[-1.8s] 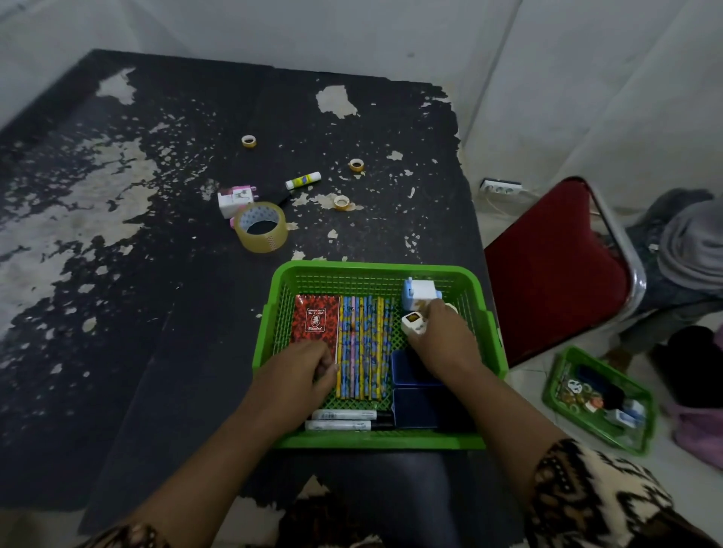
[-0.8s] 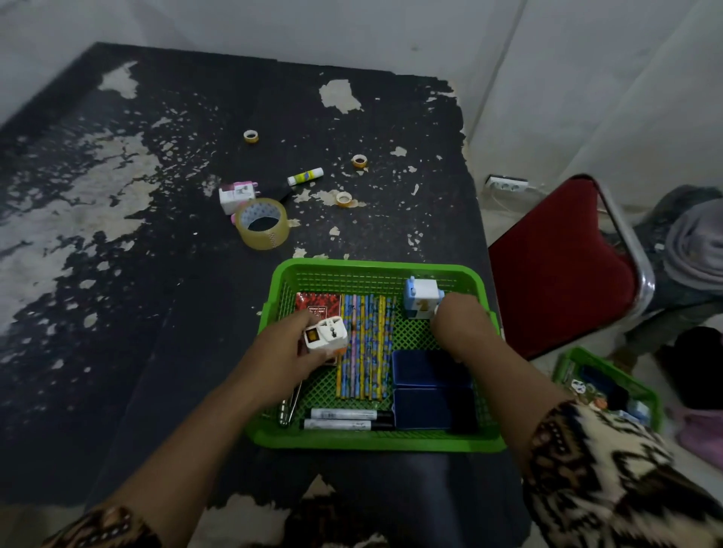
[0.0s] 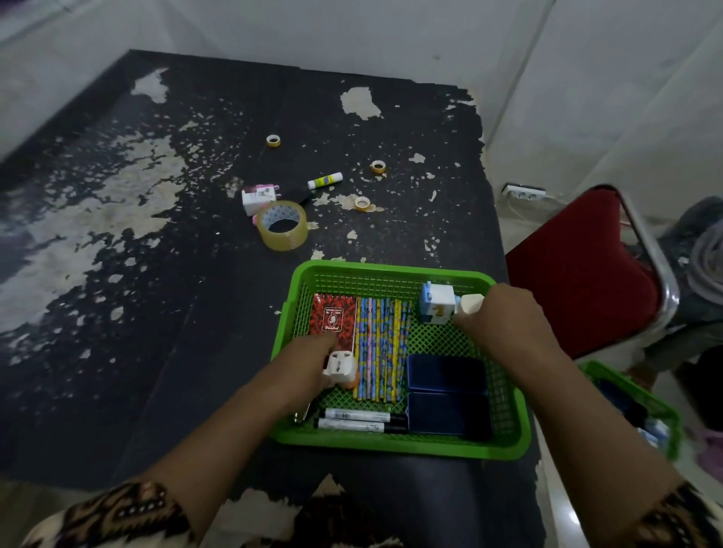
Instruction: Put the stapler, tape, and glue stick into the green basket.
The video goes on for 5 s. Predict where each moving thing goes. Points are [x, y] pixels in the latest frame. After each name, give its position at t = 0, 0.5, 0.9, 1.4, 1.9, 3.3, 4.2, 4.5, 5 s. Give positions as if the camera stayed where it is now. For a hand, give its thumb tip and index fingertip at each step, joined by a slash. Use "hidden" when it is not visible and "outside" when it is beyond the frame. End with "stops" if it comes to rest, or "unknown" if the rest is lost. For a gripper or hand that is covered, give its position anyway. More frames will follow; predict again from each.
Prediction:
white and orange plug adapter: [341, 366] [341, 369] [319, 353] [327, 321] [325, 301] [328, 310] stops
cream plug adapter: [471, 304] [402, 349] [370, 365] [347, 371] [353, 342] [324, 338] stops
pink and white pencil sharpener: [260, 199] [260, 199] [260, 199] [260, 199] [260, 199] [260, 199] [260, 199] [261, 189] [244, 168]
left hand: [343, 378]/[335, 358] [340, 377]/[333, 353] [330, 361]/[307, 361] [327, 325]/[313, 322] [334, 305]/[308, 291] [313, 311]/[317, 297] [273, 235]/[274, 236] [268, 183]/[233, 191] [254, 166]/[238, 170]
right hand: [456, 313]/[483, 314] [396, 357]/[418, 352] [369, 369]/[383, 371] [343, 367]/[352, 363] [343, 340]/[360, 331] [322, 347]/[333, 321] [323, 247]/[334, 260] [323, 252]/[338, 264] [324, 245]/[336, 260]

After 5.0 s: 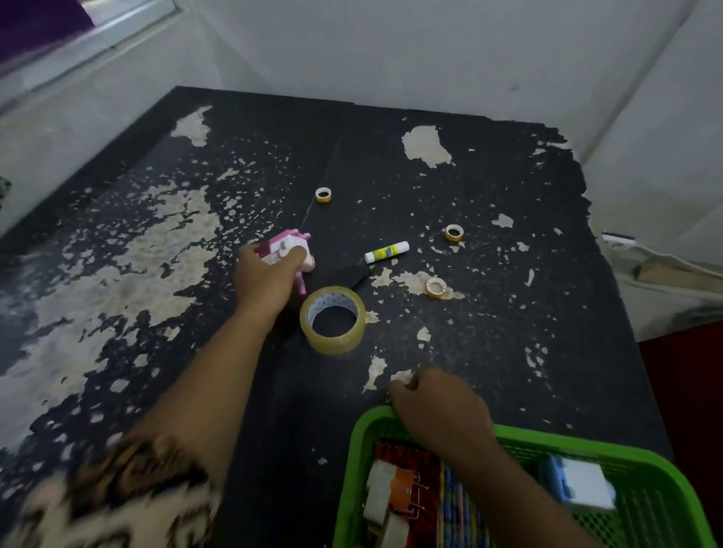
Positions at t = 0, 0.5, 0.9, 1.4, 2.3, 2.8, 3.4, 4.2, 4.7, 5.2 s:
pink and white pencil sharpener: [288, 250] [527, 405] outside outside [646, 517] [605, 531] [604, 526] [607, 534] [630, 546] outside
blue and white pencil sharpener: [578, 484] [578, 486] [578, 488] [590, 497] [553, 507] [555, 516] [554, 510] [567, 522] [586, 524] [617, 500]
left hand: [302, 251]/[280, 250] [542, 410]/[533, 423] [586, 530]/[566, 486] [637, 543]/[591, 506] outside/[560, 495] outside/[558, 495] outside/[524, 484] outside/[562, 475] [601, 533]/[562, 511] [571, 521]/[569, 459]
right hand: [395, 375]/[409, 392] [505, 450]/[532, 352] outside outside/[700, 520] outside/[634, 490] outside/[595, 495] outside/[602, 497] outside/[604, 495] outside/[645, 514] outside/[650, 541]

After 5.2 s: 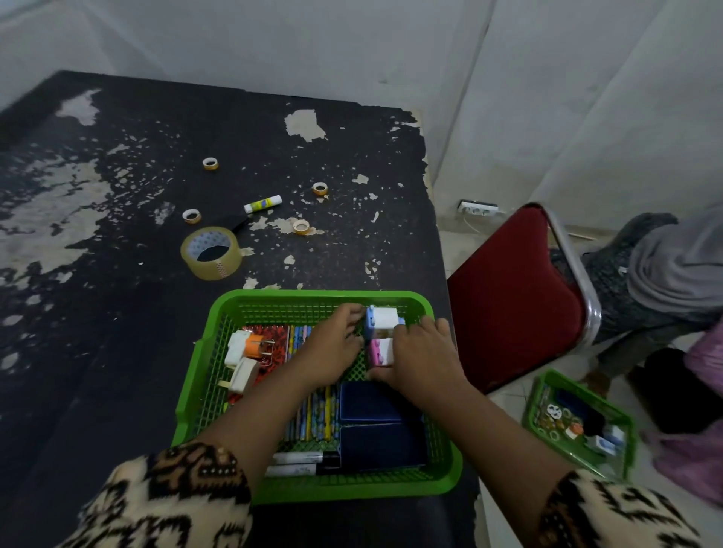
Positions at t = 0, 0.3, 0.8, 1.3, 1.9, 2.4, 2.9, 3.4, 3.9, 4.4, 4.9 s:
small yellow tape roll: [210, 164] [210, 164] [210, 164] [210, 164] [210, 164] [210, 164] [210, 164] [210, 163] [208, 175] [167, 179] [220, 235]
small yellow tape roll: [320, 189] [320, 189] [320, 189] [320, 189] [320, 189] [320, 189] [318, 182] [309, 184] [300, 186] [302, 216] [343, 220]
small yellow tape roll: [300, 227] [300, 227] [300, 227] [300, 227] [300, 227] hidden hidden hidden hidden hidden [337, 223]
small yellow tape roll: [191, 216] [191, 216] [191, 216] [191, 216] [191, 216] [191, 215] [194, 215] [205, 159] [206, 170] [162, 172] [202, 230]
left hand: [360, 340]/[364, 309] [372, 322]/[373, 312] [352, 331]/[364, 323] [275, 293]/[288, 296] [169, 243]/[179, 250] [202, 218]/[186, 202] [203, 217]/[196, 208] [215, 160]/[209, 157] [210, 175]/[204, 172] [173, 172]/[170, 169] [215, 236]/[209, 217]
right hand: [365, 365]/[400, 340] [377, 350]/[400, 333] [373, 360]/[373, 302] [319, 319]/[330, 297] [273, 240]/[283, 233] [291, 222]/[289, 214] [314, 179]/[319, 180] [297, 186]/[301, 177] [294, 185]/[302, 175] [297, 217]/[301, 210] [319, 225]/[336, 214]

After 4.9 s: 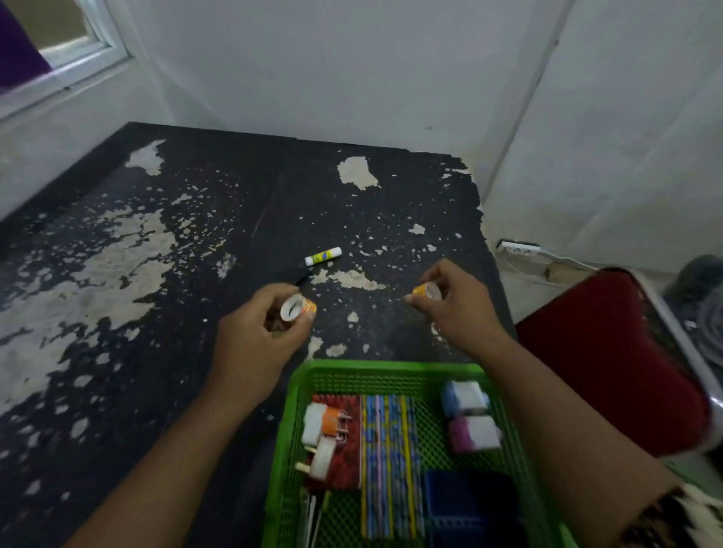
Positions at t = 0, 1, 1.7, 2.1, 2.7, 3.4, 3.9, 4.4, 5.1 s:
small yellow tape roll: [429, 293] [422, 506] [392, 506] [348, 522] [341, 536] [339, 517] [333, 515] hidden hidden
small yellow tape roll: [420, 294] [409, 506] [384, 511] [339, 531] [332, 543] hidden hidden hidden hidden
left hand: [308, 316]/[301, 295] [358, 539]/[357, 517] [316, 530]/[315, 505] [317, 547]/[315, 537] [298, 536]/[298, 526] [296, 539]/[297, 530] [292, 539]/[295, 532] [310, 547]/[307, 545] [309, 543]/[311, 542]
right hand: [405, 298]/[423, 286] [405, 529]/[388, 483] [383, 519]/[379, 494] [341, 542]/[336, 518] outside/[326, 533] [338, 539]/[328, 505] [320, 536]/[320, 507] [351, 510]/[322, 475] [349, 508]/[320, 479]

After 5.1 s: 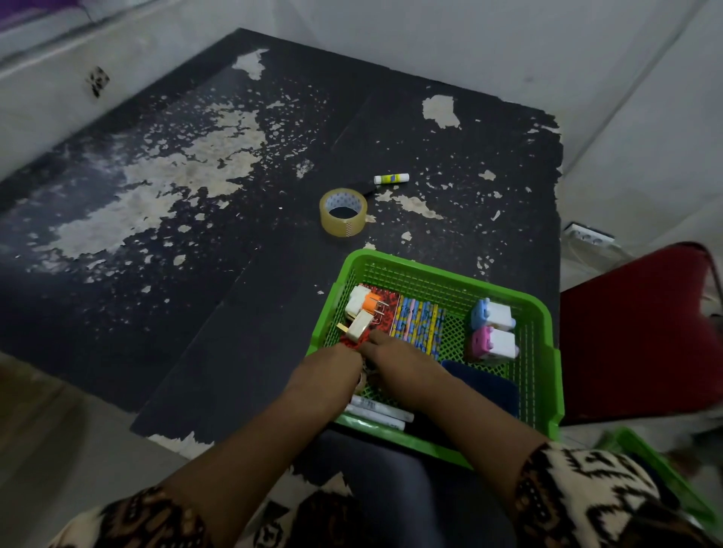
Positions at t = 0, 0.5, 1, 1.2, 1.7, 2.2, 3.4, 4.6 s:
large clear packing tape roll: [343, 212] [343, 212] [343, 212] [343, 212] [343, 212] [343, 212] [361, 204] [415, 325]
left hand: [340, 375]/[340, 377] [361, 382]/[352, 370] [352, 373]/[350, 372] [349, 372]/[345, 373] [359, 347]/[352, 342] [330, 239]/[318, 255] [372, 222]/[344, 170] [370, 286]/[367, 251]
right hand: [374, 367]/[355, 342] [376, 365]/[359, 335] [382, 364]/[360, 337] [383, 365]/[361, 339] [383, 355]/[377, 334] [385, 245]/[384, 249] [381, 168]/[368, 195] [425, 310]/[428, 285]

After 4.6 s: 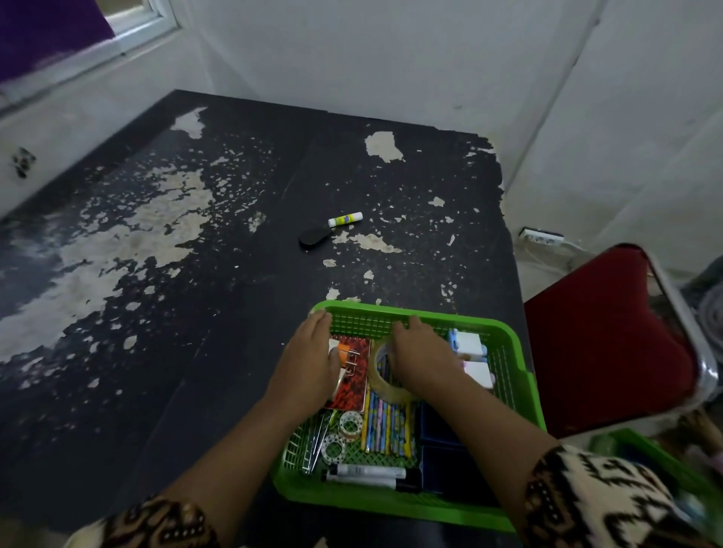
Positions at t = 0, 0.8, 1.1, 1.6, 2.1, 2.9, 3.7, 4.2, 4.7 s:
white and yellow glue stick: [345, 219] [345, 219] [345, 219] [341, 223] [393, 254] [441, 370] stops
black correction tape dispenser: [314, 237] [314, 237] [318, 233] [319, 240] [317, 240] [371, 388] [392, 412] [394, 427] [389, 429]
left hand: [336, 342]/[327, 305] [318, 255]/[312, 249] [316, 241]/[311, 227] [320, 250]/[311, 244] [323, 245]/[313, 236] [378, 403]/[377, 376] [400, 411]/[408, 415] [342, 414]/[345, 419] [344, 432]/[342, 439]
right hand: [396, 355]/[395, 328] [357, 267]/[360, 269] [356, 248]/[363, 251] [348, 225]/[347, 216] [391, 259]/[400, 261] [451, 332]/[444, 313] [408, 428]/[408, 418] [406, 422]/[419, 432] [416, 427]/[406, 410]

